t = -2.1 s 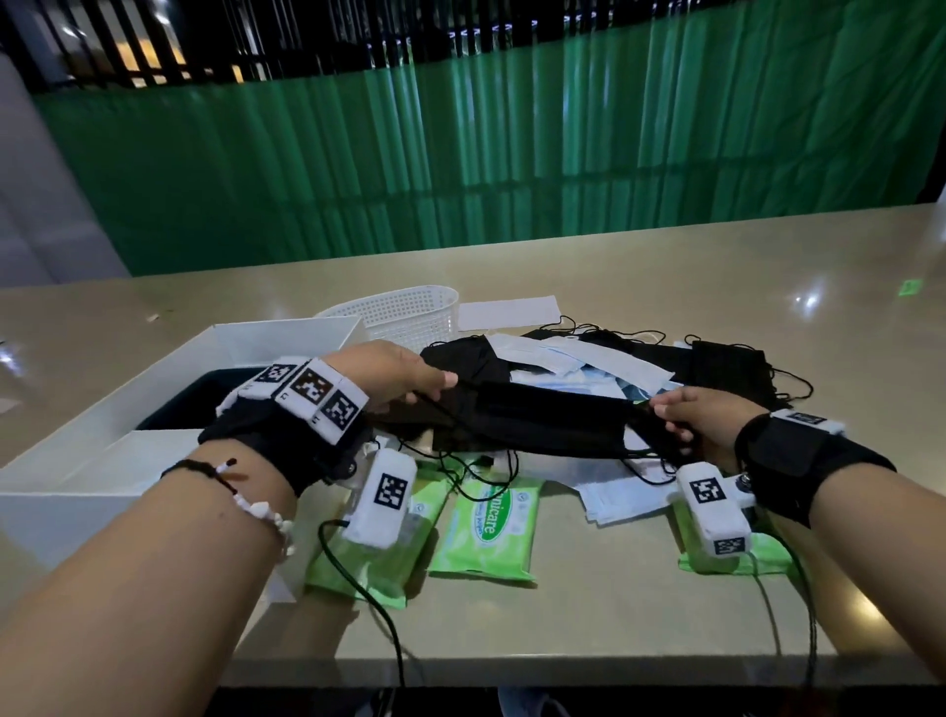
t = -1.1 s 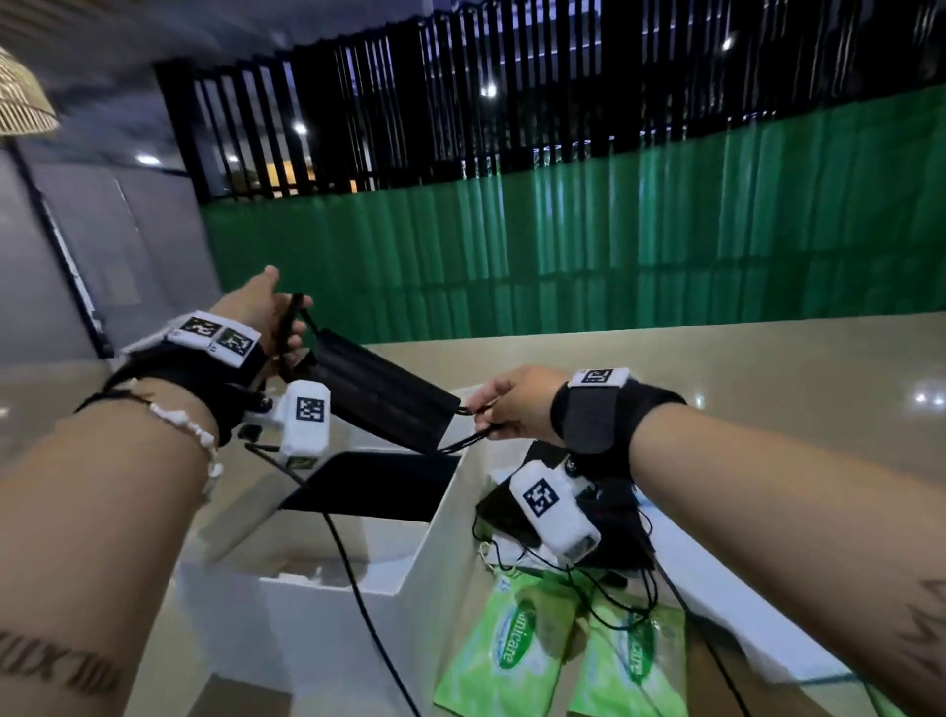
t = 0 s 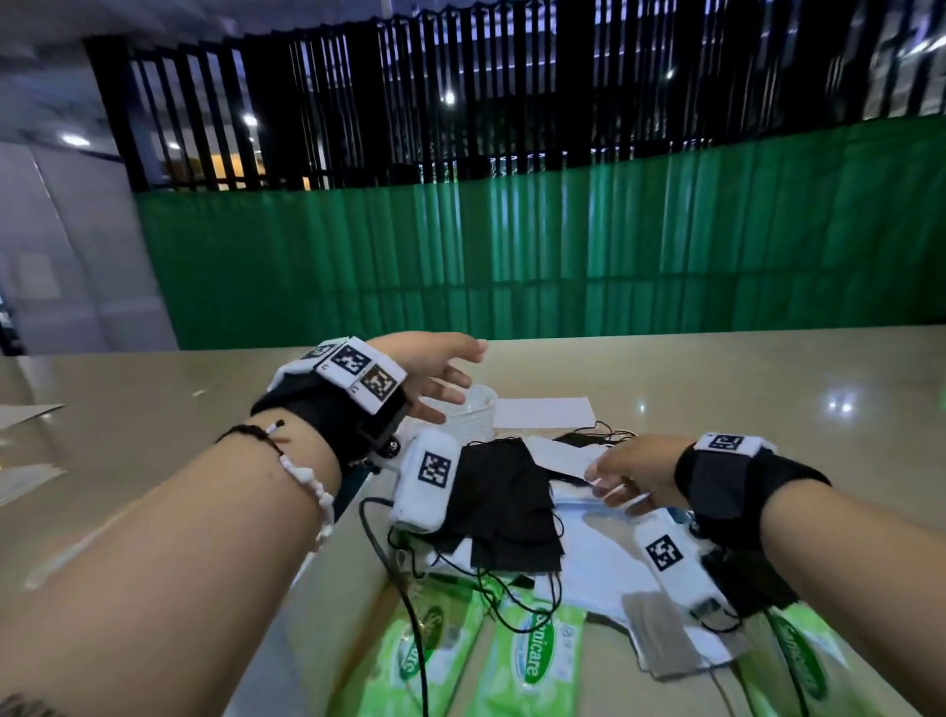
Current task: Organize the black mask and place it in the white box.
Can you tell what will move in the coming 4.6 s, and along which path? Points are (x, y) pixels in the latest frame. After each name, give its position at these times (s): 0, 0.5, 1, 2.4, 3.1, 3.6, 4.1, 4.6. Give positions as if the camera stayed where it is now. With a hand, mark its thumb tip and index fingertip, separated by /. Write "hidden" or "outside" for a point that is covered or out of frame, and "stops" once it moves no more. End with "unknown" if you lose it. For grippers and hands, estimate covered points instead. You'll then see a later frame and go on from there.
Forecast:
stack of black masks: (500, 500) (500, 500) (508, 493) (555, 543) (517, 538) (523, 544) (557, 449) (559, 543)
black mask: hidden hidden hidden (612, 549) (655, 532) stops
left hand: (482, 350)/(481, 365) (471, 476)/(453, 476) (464, 496)/(443, 494) (492, 543)/(445, 495) (477, 554)/(481, 554) (488, 549)/(482, 547) (504, 440)/(520, 418) (525, 531)/(534, 512)
right hand: (590, 476)/(593, 483) (545, 514)/(564, 528) (540, 497)/(558, 518) (635, 552)/(642, 562) (686, 535)/(662, 525) (678, 524)/(664, 527) stops

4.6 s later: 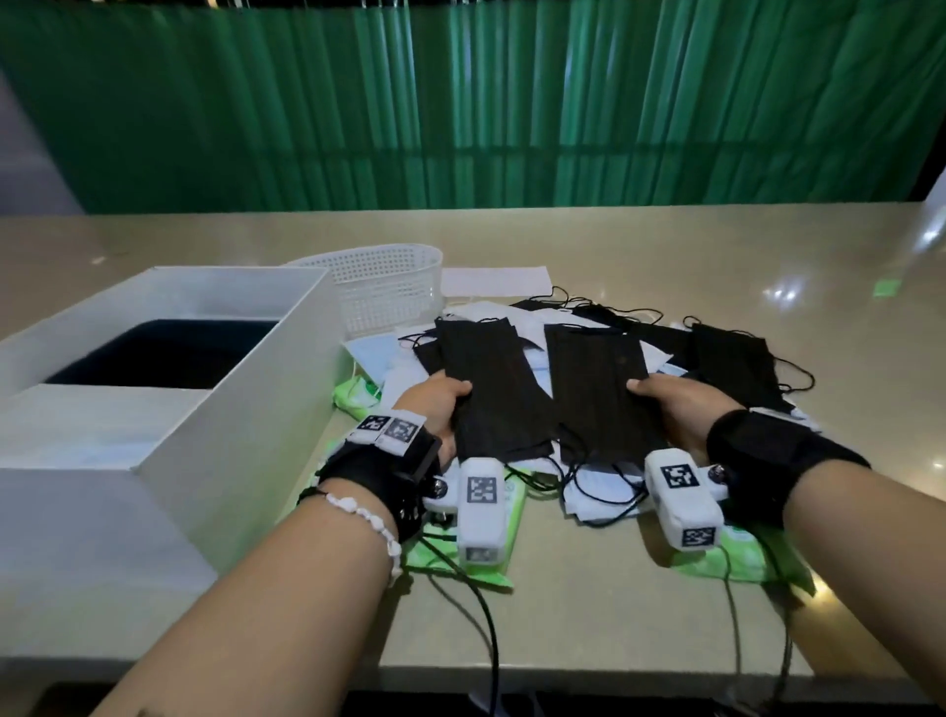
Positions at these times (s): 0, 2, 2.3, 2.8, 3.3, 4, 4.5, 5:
stack of black masks: (492, 387) (493, 394) (498, 391) (423, 300) (432, 363) (476, 419) (458, 325) (541, 372)
left hand: (467, 389)/(479, 372) (479, 359)/(503, 375) (480, 397)/(480, 380) (407, 298)/(404, 261) (409, 355)/(409, 327) (429, 371)/(467, 388) (466, 337)/(465, 317) (447, 365)/(450, 355)
right hand: (625, 385)/(609, 384) (538, 380)/(525, 369) (546, 371)/(547, 385) (534, 371)/(549, 382) (542, 372)/(544, 371) (519, 416)/(531, 428) (528, 357)/(534, 382) (621, 363)/(648, 379)

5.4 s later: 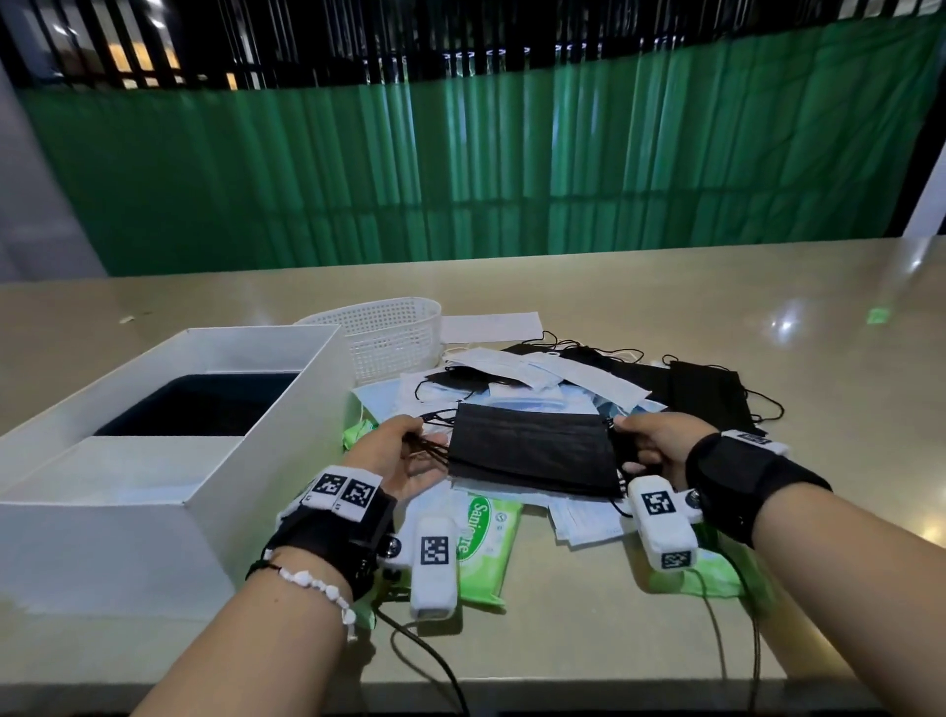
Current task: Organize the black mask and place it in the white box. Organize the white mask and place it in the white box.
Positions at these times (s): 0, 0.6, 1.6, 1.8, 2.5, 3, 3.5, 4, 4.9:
stack of black masks: (532, 449) (520, 394) (199, 351) (192, 341) hidden hidden hidden hidden hidden
stack of white masks: hidden hidden hidden hidden (429, 462) (429, 462) (429, 462) (407, 437) (449, 461)
left hand: (421, 424)/(427, 435) (415, 345)/(436, 324) (64, 276)/(79, 270) (73, 266)/(65, 266) (212, 221)/(214, 232) (444, 295)/(445, 297) (411, 436)/(391, 440) (389, 408)/(387, 397) (413, 426)/(442, 433)
right hand: (613, 418)/(622, 430) (624, 409)/(628, 401) (303, 321)/(303, 324) (279, 310)/(289, 324) (404, 332)/(404, 349) (557, 390)/(558, 412) (543, 429)/(556, 454) (547, 444)/(574, 433) (495, 458)/(493, 461)

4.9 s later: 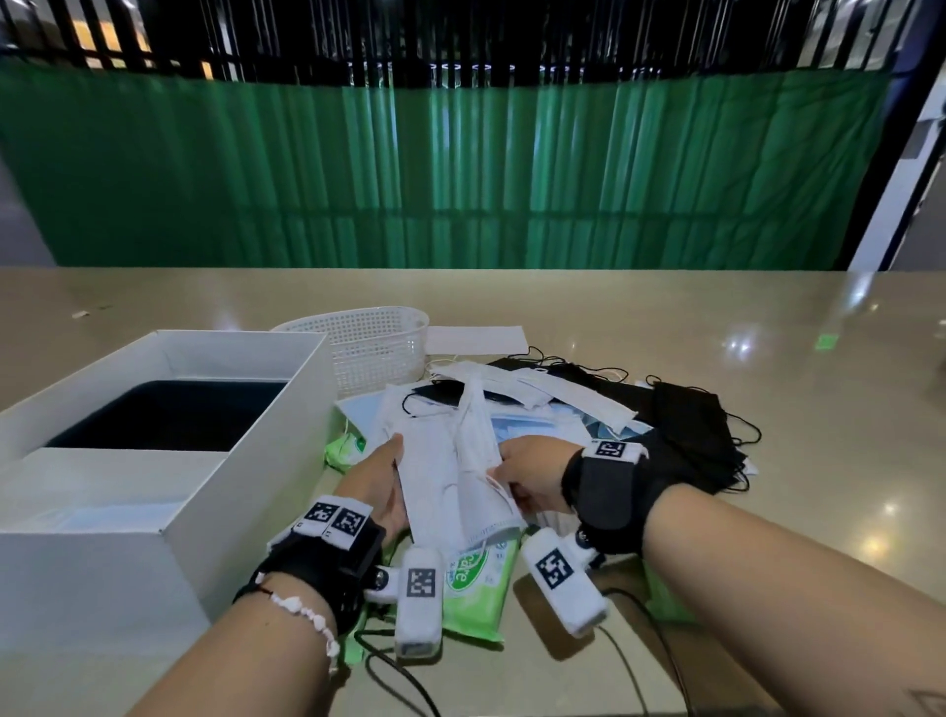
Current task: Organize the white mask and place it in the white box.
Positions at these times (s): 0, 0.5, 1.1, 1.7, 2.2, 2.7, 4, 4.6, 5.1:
stack of white masks: (440, 480) (453, 482) (443, 477) (446, 477) (446, 477) (451, 461) (449, 414) (456, 439) (440, 444)
left hand: (404, 443)/(433, 450) (377, 430)/(424, 433) (412, 444)/(440, 444) (420, 463)/(434, 452) (422, 459)/(439, 448) (377, 426)/(433, 432) (443, 391)/(428, 352) (475, 417)/(470, 380) (457, 441)/(454, 404)
right hand: (488, 478)/(487, 481) (490, 466)/(481, 458) (477, 479)/(473, 460) (576, 446)/(577, 434) (569, 390)/(568, 395) (465, 375)/(472, 357) (464, 433)/(457, 415) (450, 469)/(434, 415) (473, 488)/(473, 445)

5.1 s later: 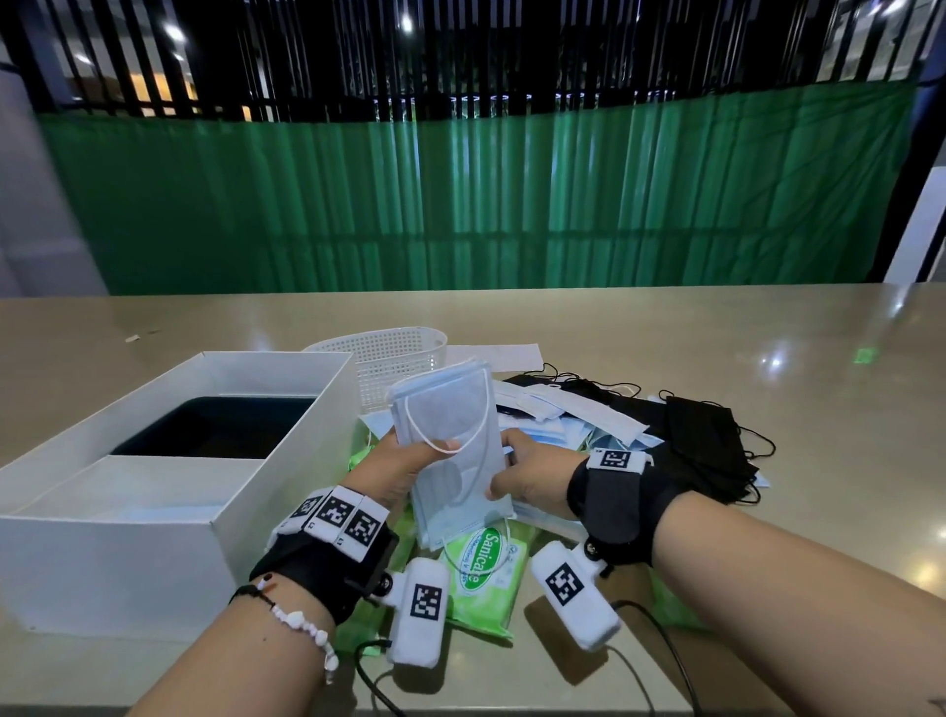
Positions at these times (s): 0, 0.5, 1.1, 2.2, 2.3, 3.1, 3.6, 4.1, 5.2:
stack of white masks: (452, 452) (448, 455) (479, 461) (456, 355) (441, 346) (113, 429) (135, 459) (154, 479) (165, 497)
left hand: (467, 449)/(465, 416) (468, 452)/(469, 419) (491, 450)/(498, 423) (401, 346)/(404, 332) (379, 335)/(381, 316) outside (16, 469)/(63, 432) (58, 480)/(79, 449) (113, 466)/(101, 475)
right hand: (484, 494)/(485, 455) (487, 505)/(477, 453) (519, 497)/(498, 457) (524, 384)/(515, 379) (511, 373)/(505, 369) (272, 425)/(269, 420) (270, 467)/(262, 434) (268, 474)/(264, 433) (269, 474)/(259, 432)

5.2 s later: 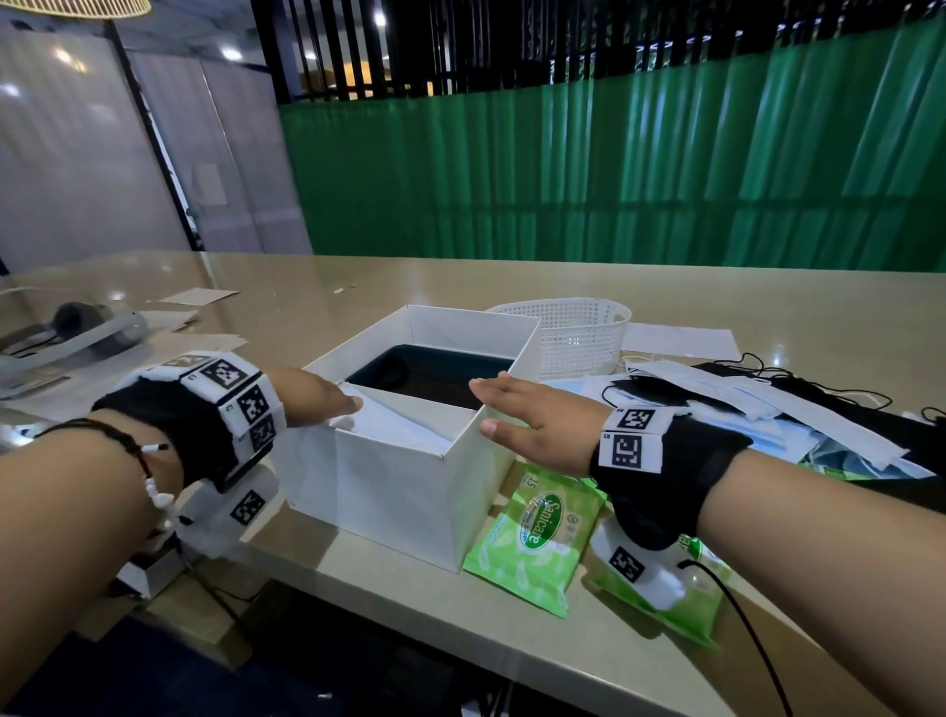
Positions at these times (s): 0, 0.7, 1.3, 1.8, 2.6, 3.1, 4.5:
white mask: hidden hidden (604, 427) (604, 427) (626, 431) (631, 461) (591, 477)
pale blue mask: hidden hidden hidden (730, 469) (730, 469) (729, 455) (657, 453)
left hand: (356, 391)/(342, 397) (373, 435)/(345, 435) (493, 335)/(491, 350) (665, 367)/(661, 358) (586, 449)/(588, 424) (610, 453)/(610, 468) (571, 446)/(578, 467)
right hand: (481, 422)/(469, 381) (485, 421)/(472, 380) (605, 426)/(591, 410) (800, 431)/(816, 452) (753, 468)/(775, 487) (765, 451)/(775, 455) (683, 459)/(673, 447)

